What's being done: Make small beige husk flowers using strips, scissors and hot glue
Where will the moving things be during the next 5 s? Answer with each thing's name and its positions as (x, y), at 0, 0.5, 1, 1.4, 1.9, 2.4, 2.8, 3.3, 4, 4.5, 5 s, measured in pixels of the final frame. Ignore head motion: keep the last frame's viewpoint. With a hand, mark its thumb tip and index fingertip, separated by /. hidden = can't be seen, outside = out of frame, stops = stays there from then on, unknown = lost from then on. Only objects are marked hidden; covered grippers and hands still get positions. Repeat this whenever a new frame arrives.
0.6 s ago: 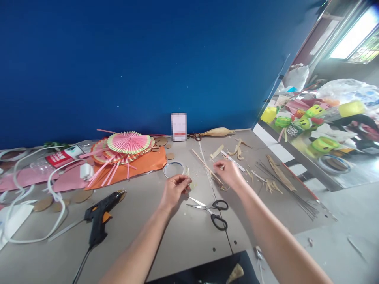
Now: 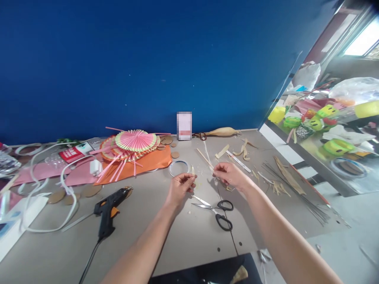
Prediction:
small beige husk flower: (193, 174) (198, 178) (194, 177) (195, 176) (195, 175) (193, 174) (193, 173) (192, 173) (192, 173) (189, 171) (162, 174)
left hand: (196, 177)/(195, 178) (200, 181)/(197, 183) (194, 176)/(192, 178) (195, 177)/(193, 179) (195, 177)/(194, 178) (195, 178)/(194, 178) (195, 177)/(194, 180) (194, 177)/(194, 181) (193, 177)/(193, 180) (191, 175)/(191, 178) (169, 182)/(169, 182)
right hand: (216, 172)/(216, 174) (204, 178)/(202, 178) (198, 178)/(199, 177) (196, 176)/(199, 178) (196, 176)/(197, 178) (195, 178)/(195, 179) (194, 176)/(195, 179) (195, 176)/(193, 178) (195, 176)/(193, 178) (193, 178)/(189, 177) (167, 198)/(167, 201)

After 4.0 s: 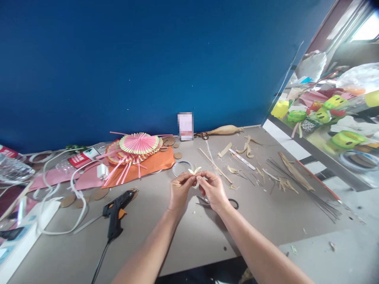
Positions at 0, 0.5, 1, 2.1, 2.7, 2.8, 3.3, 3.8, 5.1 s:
small beige husk flower: (195, 173) (192, 171) (164, 176) (112, 203) (162, 193) (168, 189) (188, 185) (191, 184) (192, 184)
black hot glue gun: (117, 210) (117, 210) (117, 210) (165, 207) (203, 195) (208, 196) (217, 203) (218, 201) (219, 200)
left hand: (196, 177)/(197, 180) (194, 176)/(194, 178) (171, 183)/(172, 183) (118, 210)/(119, 210) (168, 199)/(168, 201) (173, 195)/(175, 198) (193, 190)/(195, 196) (197, 189)/(197, 196) (197, 189)/(198, 196)
right hand: (198, 176)/(196, 178) (196, 178)/(193, 177) (172, 199)/(172, 201) (183, 215)/(176, 196) (209, 211)/(201, 202) (209, 207)/(204, 202) (215, 208)/(210, 209) (216, 207)/(213, 210) (216, 208)/(216, 215)

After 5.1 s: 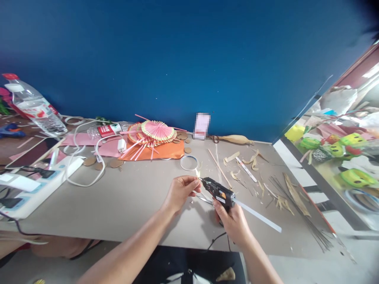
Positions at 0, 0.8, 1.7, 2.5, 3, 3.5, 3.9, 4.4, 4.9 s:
right hand: (215, 202)/(213, 209) (215, 202)/(219, 220) (215, 202)/(213, 209) (215, 202)/(214, 209) (214, 201)/(215, 207) (214, 201)/(216, 204) stops

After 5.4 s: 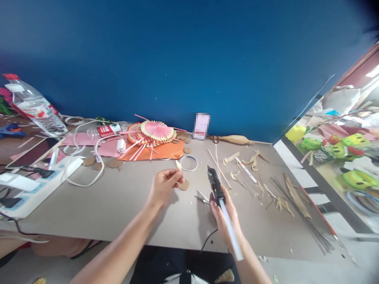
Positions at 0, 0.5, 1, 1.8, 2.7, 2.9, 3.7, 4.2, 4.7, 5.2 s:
small beige husk flower: (179, 166) (160, 164) (177, 167) (204, 172) (212, 172) (212, 173) (217, 182) (224, 193) (226, 190) (225, 189)
black hot glue gun: (216, 187) (181, 201) (179, 199) (198, 211) stops
left hand: (182, 171)/(182, 174) (164, 169)/(163, 169) (180, 172)/(180, 174) (207, 179)/(207, 182) (215, 179)/(216, 182) (215, 180)/(216, 182) (218, 189)/(215, 193) (223, 201)/(219, 204) (224, 198)/(220, 200) (223, 197)/(222, 203)
right hand: (212, 201)/(212, 188) (191, 216)/(188, 196) (184, 212)/(187, 198) (211, 185)/(204, 179) (218, 184)/(213, 179) (218, 185)/(213, 179) (219, 185)/(218, 187) (224, 200)/(223, 198) (222, 197)/(224, 195) (222, 196)/(223, 194)

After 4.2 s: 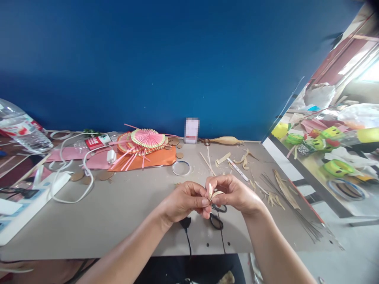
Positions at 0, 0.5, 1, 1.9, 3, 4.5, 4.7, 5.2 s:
small beige husk flower: (212, 193) (213, 191) (213, 190) (208, 186) (184, 168) (206, 177) stops
left hand: (211, 202)/(208, 205) (212, 199)/(209, 201) (211, 198)/(211, 204) (209, 193)/(209, 198) (187, 176)/(187, 177) (207, 184)/(208, 185) stops
right hand: (212, 201)/(211, 198) (210, 198)/(213, 196) (209, 197)/(212, 195) (209, 193)/(209, 184) (244, 183)/(239, 183) (210, 179)/(211, 184) (209, 181)/(210, 185) (209, 184)/(208, 188)

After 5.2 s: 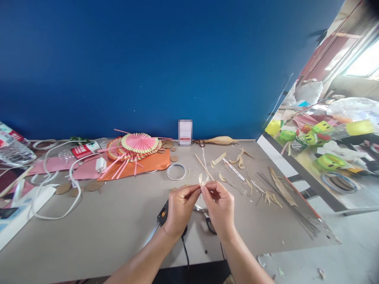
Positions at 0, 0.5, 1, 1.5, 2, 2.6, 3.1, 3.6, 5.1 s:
small beige husk flower: (201, 181) (202, 182) (203, 186) (206, 190) (209, 192) (208, 189) (197, 177) (202, 183) (201, 188)
left hand: (201, 190)/(204, 188) (201, 191)/(204, 189) (200, 191)/(203, 190) (202, 195)/(206, 197) (205, 198)/(209, 203) (204, 197)/(208, 203) (200, 186)/(201, 187) (203, 190)/(205, 190) (202, 195)/(203, 198)
right hand: (204, 189)/(203, 193) (205, 190)/(205, 194) (206, 194)/(203, 194) (206, 193)/(206, 194) (209, 197)/(210, 198) (207, 193)/(209, 195) (206, 192)/(206, 189) (203, 189)/(203, 188) (209, 192)/(211, 189)

